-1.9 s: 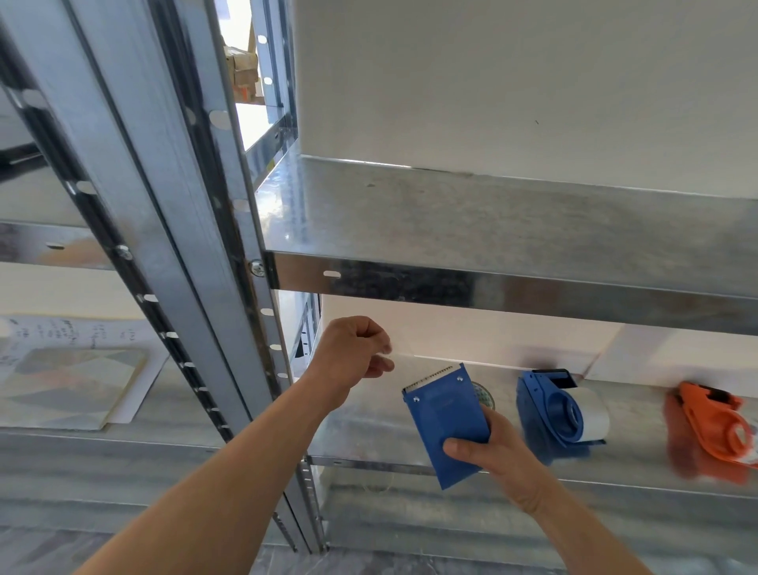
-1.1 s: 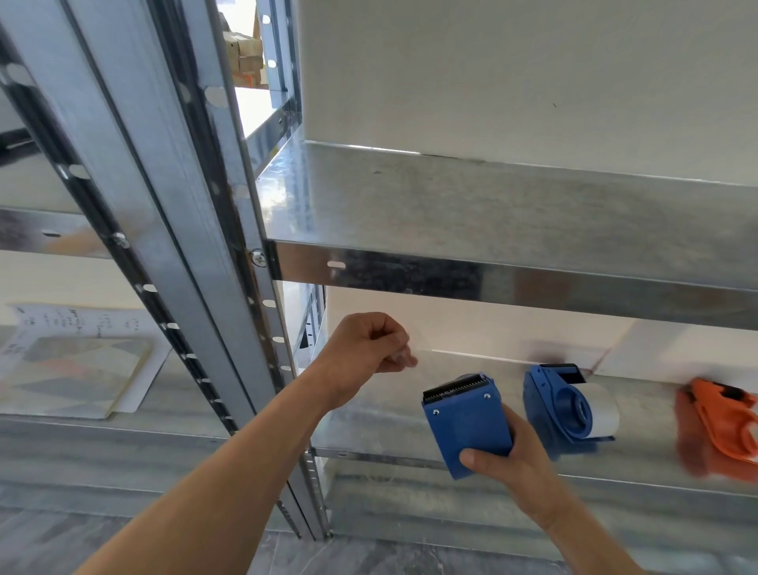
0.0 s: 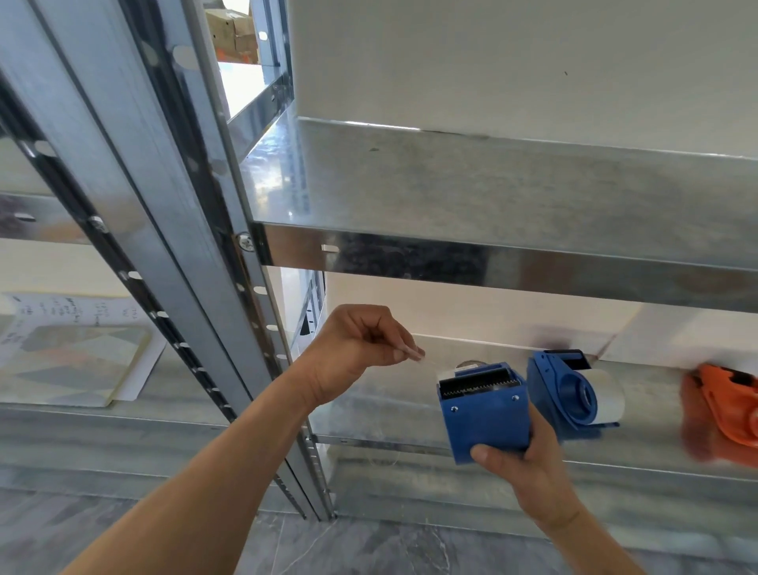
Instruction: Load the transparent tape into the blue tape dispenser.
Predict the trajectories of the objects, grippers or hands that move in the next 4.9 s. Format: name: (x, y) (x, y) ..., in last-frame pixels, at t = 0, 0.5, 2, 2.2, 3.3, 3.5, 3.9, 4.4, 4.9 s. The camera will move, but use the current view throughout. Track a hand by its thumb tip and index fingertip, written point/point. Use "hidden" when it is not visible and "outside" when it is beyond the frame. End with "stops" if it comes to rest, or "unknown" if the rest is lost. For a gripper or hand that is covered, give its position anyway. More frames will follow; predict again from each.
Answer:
blue tape dispenser with clear tape: (484, 411) (494, 422) (485, 438) (481, 438) (461, 437) (457, 433) (452, 430) (442, 421) (431, 422)
left hand: (406, 355)/(409, 347) (402, 385)/(410, 387) (416, 371)/(417, 369) (418, 369)/(422, 366) (434, 367)/(432, 367) (438, 364)/(436, 364) (440, 346)/(437, 348) (433, 344)/(434, 355) (390, 327)/(398, 335)
right hand: (476, 457)/(479, 398) (481, 466)/(491, 408) (467, 478)/(485, 411) (462, 477)/(481, 409) (450, 469)/(463, 411) (445, 463)/(458, 403) (441, 463)/(452, 404) (430, 440)/(437, 404) (425, 443)/(426, 410)

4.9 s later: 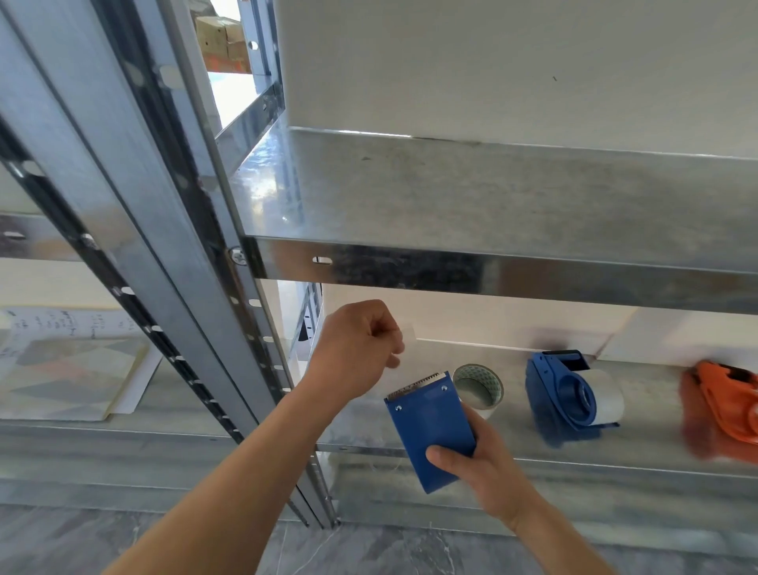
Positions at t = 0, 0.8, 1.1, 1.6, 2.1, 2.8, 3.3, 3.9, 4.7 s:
blue tape dispenser with clear tape: (431, 429) (429, 432) (428, 426) (422, 409) (421, 395) (413, 392) (405, 379) (399, 374) (397, 370)
left hand: (388, 335)/(395, 343) (377, 316)/(387, 325) (395, 330)/(403, 340) (423, 404)/(422, 398) (417, 399)/(413, 402) (411, 380)/(405, 386) (371, 367)/(378, 381) (373, 403)/(383, 388) (374, 357)/(384, 374)
right hand: (425, 450)/(426, 416) (424, 449)/(428, 424) (420, 434)/(422, 417) (444, 378)/(413, 401) (435, 370)/(411, 392) (421, 368)/(408, 394) (420, 356)/(405, 375) (416, 348)/(399, 370) (409, 345)/(401, 370)

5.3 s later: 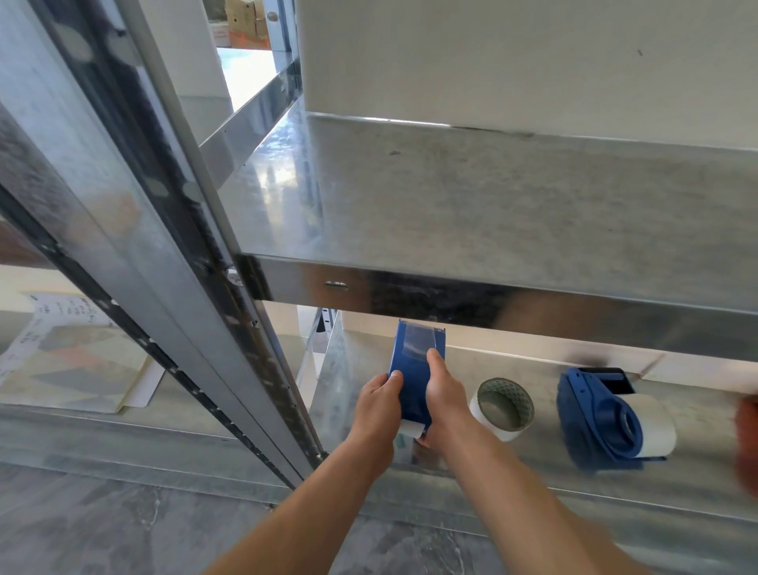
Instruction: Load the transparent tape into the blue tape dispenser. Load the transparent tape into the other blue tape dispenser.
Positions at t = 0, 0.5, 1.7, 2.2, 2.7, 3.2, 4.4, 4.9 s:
blue tape dispenser with clear tape: (416, 376) (407, 378) (399, 380) (396, 388) stops
left hand: (396, 378)/(414, 383) (391, 390)/(392, 387) (396, 386)/(392, 358) (388, 392)/(383, 352) (388, 387)/(389, 358) (384, 383)/(384, 354) (379, 381)/(376, 346) (400, 391)/(398, 345)
right hand: (429, 346)/(412, 372) (428, 351)/(399, 373) (406, 390)/(403, 378) (404, 386)/(405, 395) (402, 393)/(416, 390) (405, 392)/(419, 385) (429, 395)/(442, 387) (445, 408)/(457, 400)

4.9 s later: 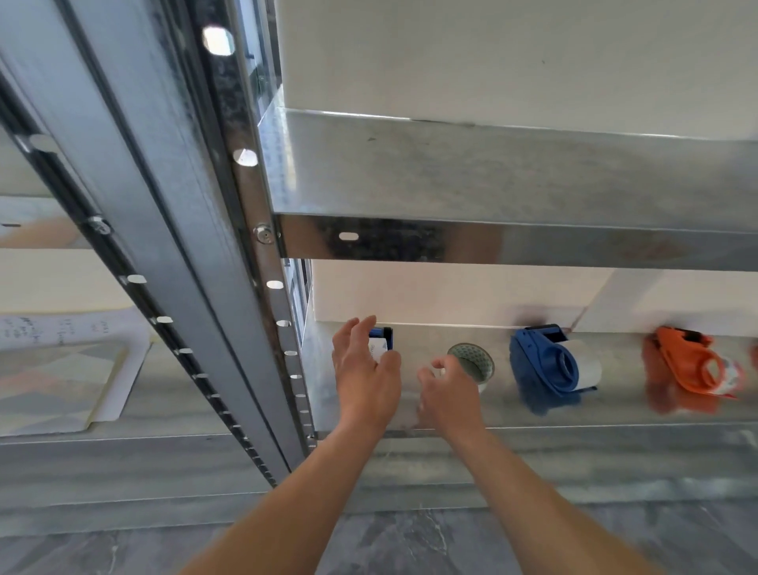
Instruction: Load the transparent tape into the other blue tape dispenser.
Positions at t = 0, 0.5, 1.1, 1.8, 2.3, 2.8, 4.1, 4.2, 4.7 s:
blue tape dispenser: (550, 362) (550, 362) (550, 362) (550, 362) (550, 362) (555, 365) (567, 372) (564, 373) (580, 375)
thin whitish tape roll: (582, 365) (582, 365) (582, 365) (582, 365) (582, 365) (580, 363) (588, 369) (586, 368) (612, 367)
left hand: (384, 354)/(377, 316) (490, 361)/(482, 325) (603, 399)/(590, 361) (607, 388)/(591, 354) (582, 383)/(603, 379) (585, 378)/(585, 383) (580, 348)/(588, 363) (585, 356)/(584, 360) (597, 348)/(602, 351)
right hand: (422, 368)/(430, 363) (505, 366)/(506, 362) (649, 380)/(625, 372) (662, 375)/(654, 368) (622, 358)/(607, 360) (599, 361)/(592, 376) (613, 359)/(605, 366) (612, 359)/(605, 365) (640, 356)/(636, 361)

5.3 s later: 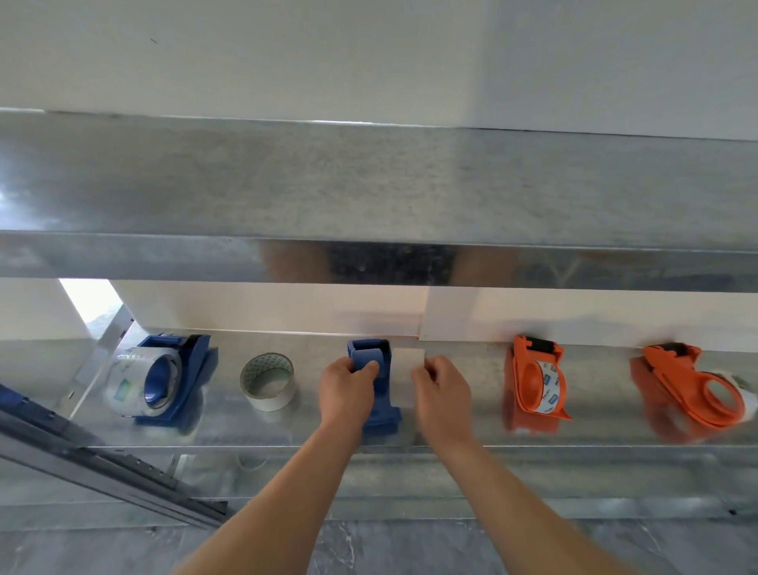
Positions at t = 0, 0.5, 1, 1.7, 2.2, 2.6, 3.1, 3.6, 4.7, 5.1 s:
thin whitish tape roll: (409, 376) (463, 376) (469, 380) (459, 376) (467, 386) stops
left hand: (370, 366)/(370, 381) (362, 373)/(359, 383) (362, 377)/(362, 387) (360, 385)/(363, 385) (372, 363)/(354, 339) (492, 359)/(473, 325) outside/(733, 397) outside outside outside
right hand: (421, 368)/(420, 384) (462, 396)/(456, 386) (462, 403)/(456, 386) (444, 390)/(445, 377) (427, 369)/(446, 357) (540, 375)/(543, 352) outside outside outside outside

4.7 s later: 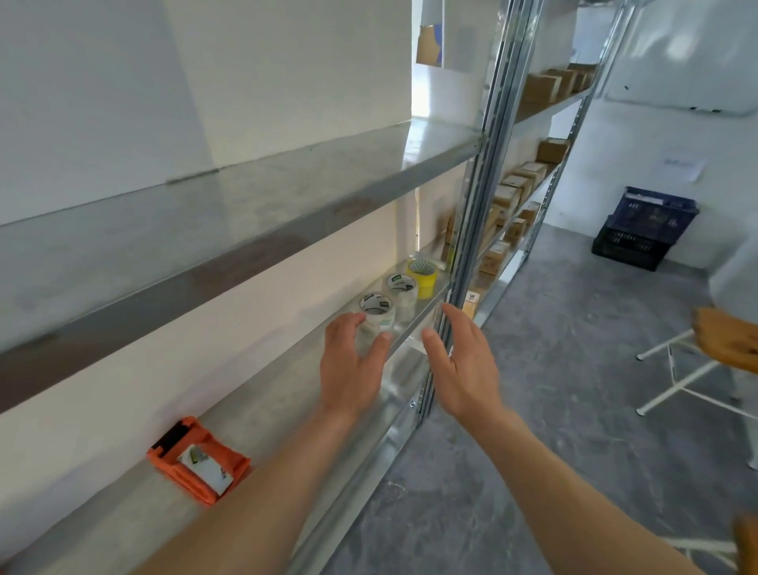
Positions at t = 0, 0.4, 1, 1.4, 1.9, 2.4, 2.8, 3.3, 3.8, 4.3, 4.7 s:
transparent tape roll: (375, 312) (375, 312) (375, 312) (375, 312) (374, 306) (375, 309) (371, 300) (370, 282) (371, 277) (329, 331) (215, 500)
left hand: (382, 332)/(367, 312) (398, 293)/(381, 282) (382, 283)/(364, 278) (365, 286)/(347, 283) (357, 298)/(335, 299) (363, 297)/(340, 298) (367, 290)/(345, 290) (370, 278)/(346, 278) (369, 278)/(344, 277) (332, 333)/(296, 341) outside
right hand: (427, 325)/(445, 299) (439, 278)/(437, 261) (406, 264)/(398, 270) (378, 298)/(373, 295) (373, 319)/(371, 310) (386, 324)/(375, 318) (373, 297)/(373, 299) (369, 257)/(371, 275) (371, 250)/(373, 268) (324, 301)/(331, 323) (205, 461)/(228, 489)

